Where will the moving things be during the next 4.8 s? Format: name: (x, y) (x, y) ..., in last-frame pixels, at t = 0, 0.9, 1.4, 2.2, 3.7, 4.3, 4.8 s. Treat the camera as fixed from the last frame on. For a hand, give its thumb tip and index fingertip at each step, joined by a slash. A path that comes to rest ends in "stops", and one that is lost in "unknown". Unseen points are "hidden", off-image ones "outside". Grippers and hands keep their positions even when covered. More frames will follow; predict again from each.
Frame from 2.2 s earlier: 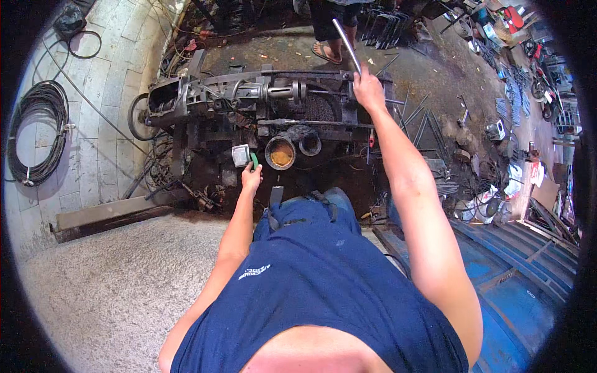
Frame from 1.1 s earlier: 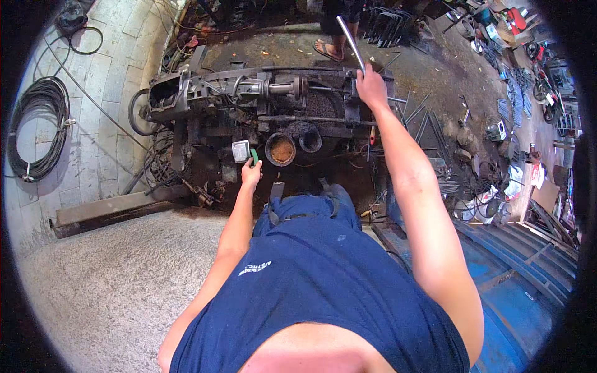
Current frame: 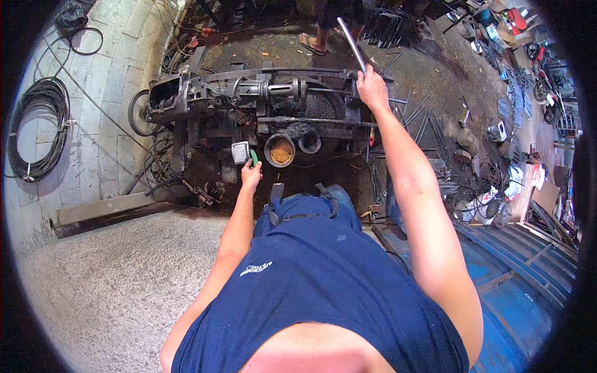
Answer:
long steel vise handle bar: (365, 72) (366, 71) (366, 71) (369, 72) (373, 93) (372, 91) (365, 88)
right hand: (361, 72)/(368, 69) (363, 72)/(369, 71) (363, 72)/(370, 69) (364, 72)/(372, 71) (387, 88)/(379, 83) (372, 91)/(366, 90) (384, 83)/(381, 79)

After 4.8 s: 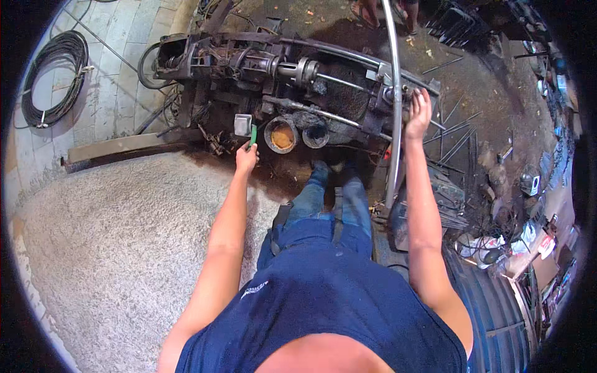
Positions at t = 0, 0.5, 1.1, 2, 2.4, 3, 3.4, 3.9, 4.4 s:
long steel vise handle bar: (397, 93) (395, 76) (402, 77) (397, 74) (400, 77) (400, 77) (401, 78) (403, 79) (405, 81)
left hand: (255, 143)/(254, 141) (258, 139)/(257, 137) (260, 138)/(256, 130) stops
right hand: (421, 97)/(422, 88) (386, 85)/(405, 68) (396, 81)/(411, 68) (393, 81)/(407, 70) (394, 82)/(406, 71) (396, 82)/(408, 72) stops

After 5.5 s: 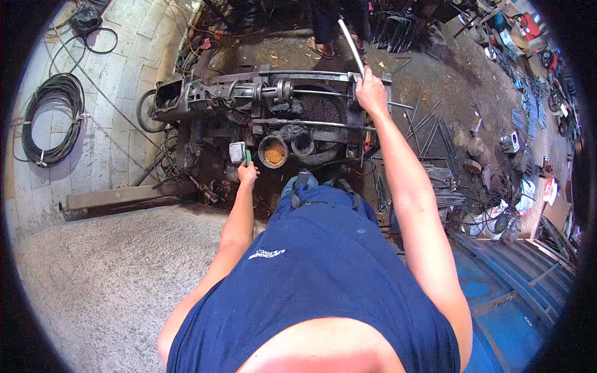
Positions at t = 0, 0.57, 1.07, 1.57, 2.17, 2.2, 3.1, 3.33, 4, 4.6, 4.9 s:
long steel vise handle bar: (364, 75) (365, 76) (366, 76) (366, 76) (367, 75) (367, 76) (380, 80) (378, 82) (389, 89) (379, 91) (374, 89)
green switch lever: (248, 157) (249, 157) (249, 157) (248, 157) (249, 157) (249, 157) (251, 159) (255, 168) (256, 165) stops
sliding metal vise carriage: (355, 108) (356, 108) (357, 109) (357, 109) (358, 108) (358, 108) (361, 106) (358, 102) (372, 104) stops
left hand: (251, 162)/(246, 159) (251, 161)/(247, 158) (251, 161)/(246, 158) (251, 161)/(247, 159) (251, 161)/(247, 158) (251, 161)/(247, 158) (255, 165)/(255, 166) (260, 176)/(259, 178) (279, 128)/(276, 119) (339, 51)/(336, 49) (328, 90)/(323, 89)
right hand: (360, 78)/(367, 69) (361, 78)/(368, 69) (362, 78)/(370, 70) (362, 77)/(370, 68) (364, 78)/(371, 68) (364, 78)/(371, 68) (375, 80)/(383, 73) (369, 82)/(382, 82) (388, 112)/(402, 107) (404, 125)/(406, 127) (417, 88)/(417, 86)

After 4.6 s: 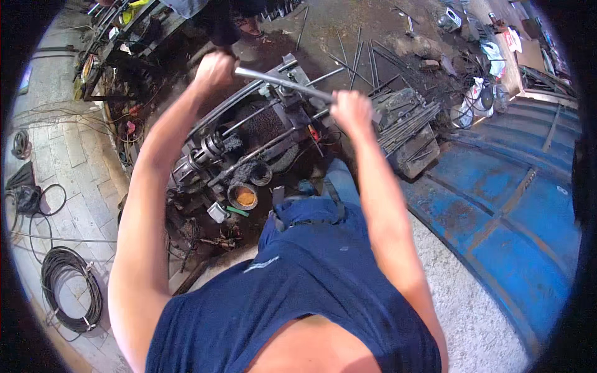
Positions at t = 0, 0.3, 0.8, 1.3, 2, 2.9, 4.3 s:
long steel vise handle bar: (294, 86) (289, 89) (275, 93) (289, 79) (290, 88) (291, 83) (282, 78)
thin steel rod: (273, 104) (273, 104) (273, 104) (273, 104) (273, 104) (273, 104) (357, 115)
left hand: (233, 74)/(229, 73) (246, 122)/(242, 123) (234, 220)/(242, 210) (241, 228)/(251, 221) (268, 237)/(274, 233) (306, 151)/(290, 142) (247, 201)/(223, 201)
right hand: (338, 102)/(341, 102) (329, 55)/(329, 52) (229, 136)/(249, 128) (344, 66)/(350, 51) (287, 116)/(301, 82) (306, 87)/(303, 87) (394, 122)/(392, 117)

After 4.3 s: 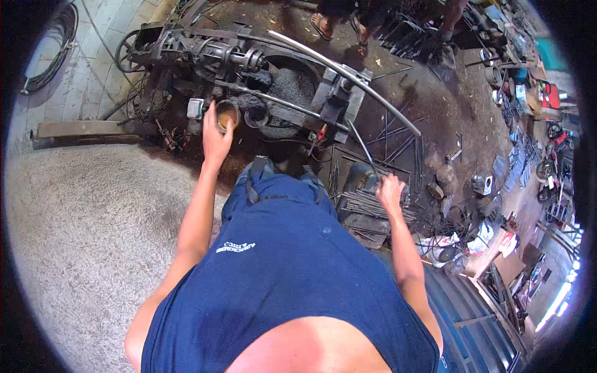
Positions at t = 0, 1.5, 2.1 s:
thin steel rod: (366, 151) (286, 110) (174, 117)
left hand: (229, 121)/(214, 102) (203, 188)/(197, 187) (166, 54)/(210, 40)
right hand: (381, 185)/(383, 181) (316, 126)/(320, 122) (271, 130)/(281, 120)

